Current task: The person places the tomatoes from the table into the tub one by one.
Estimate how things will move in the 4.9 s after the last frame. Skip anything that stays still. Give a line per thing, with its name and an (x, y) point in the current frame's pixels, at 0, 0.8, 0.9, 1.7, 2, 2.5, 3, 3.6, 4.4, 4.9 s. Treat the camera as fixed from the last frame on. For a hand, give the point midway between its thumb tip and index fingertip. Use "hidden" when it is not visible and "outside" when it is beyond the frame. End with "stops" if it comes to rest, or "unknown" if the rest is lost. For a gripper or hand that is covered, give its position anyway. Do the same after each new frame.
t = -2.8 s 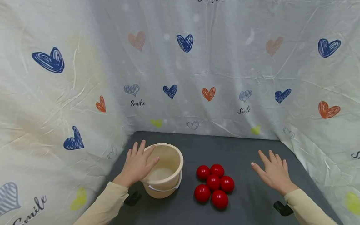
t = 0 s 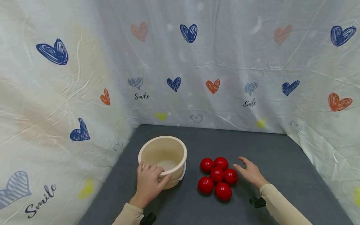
red tomato: (231, 177) (230, 176) (230, 176) (230, 176) (232, 174) (235, 158) (221, 134) (177, 140) (161, 158) (161, 160)
right hand: (224, 160) (217, 168) (217, 169) (217, 169) (219, 167) (222, 151) (208, 129) (165, 136) (149, 153) (149, 155)

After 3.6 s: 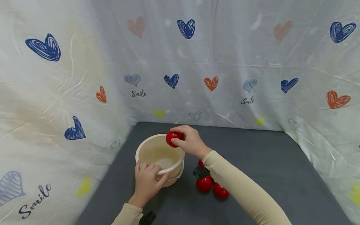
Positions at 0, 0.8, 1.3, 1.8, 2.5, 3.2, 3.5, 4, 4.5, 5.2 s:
red tomato: (174, 139) (159, 157) (159, 159) (160, 166) hidden hidden hidden hidden hidden hidden
right hand: (162, 134) (146, 152) (146, 154) (147, 154) (161, 143) (210, 131) (211, 139) (207, 153) (206, 155) (206, 156)

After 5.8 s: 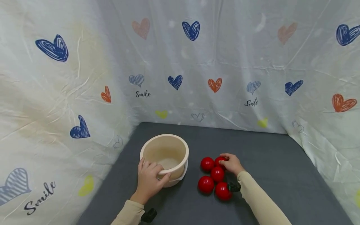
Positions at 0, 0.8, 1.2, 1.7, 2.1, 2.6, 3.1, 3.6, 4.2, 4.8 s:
red tomato: (221, 162) (221, 162) (221, 162) (220, 163) (220, 162) (219, 148) (191, 139) (172, 151) (168, 157) (167, 161)
right hand: (208, 157) (208, 157) (208, 156) (207, 158) (208, 156) (206, 142) (181, 134) (161, 145) (155, 153) (153, 157)

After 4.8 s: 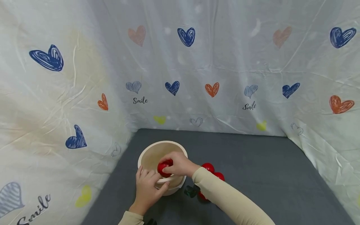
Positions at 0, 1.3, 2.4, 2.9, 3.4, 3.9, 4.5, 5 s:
red tomato: (165, 168) (173, 169) stops
right hand: (151, 164) (179, 145) (208, 167) (206, 172) (205, 172) (205, 172) (206, 173) (207, 168)

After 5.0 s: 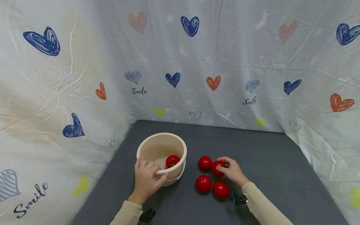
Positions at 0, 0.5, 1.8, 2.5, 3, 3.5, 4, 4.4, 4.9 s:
red tomato: (218, 169) (214, 155) (167, 151) (164, 157) (164, 158) (158, 166) stops
right hand: (205, 162) (202, 150) (153, 145) (151, 152) (150, 153) (150, 153) (159, 148) (189, 140) (211, 157)

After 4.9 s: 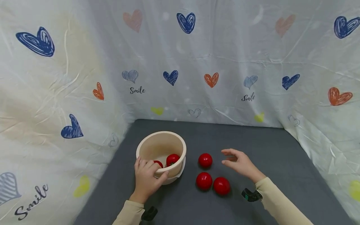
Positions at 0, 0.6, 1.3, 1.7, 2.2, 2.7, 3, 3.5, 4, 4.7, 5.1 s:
red tomato: (222, 186) (221, 186) (221, 186) (222, 185) (223, 183) (224, 162) (217, 143) (188, 131) (166, 142) (162, 156) (162, 158)
right hand: (210, 155) (205, 180) (206, 179) (207, 178) (208, 176) (209, 156) (202, 139) (174, 128) (153, 139) (148, 153) (148, 156)

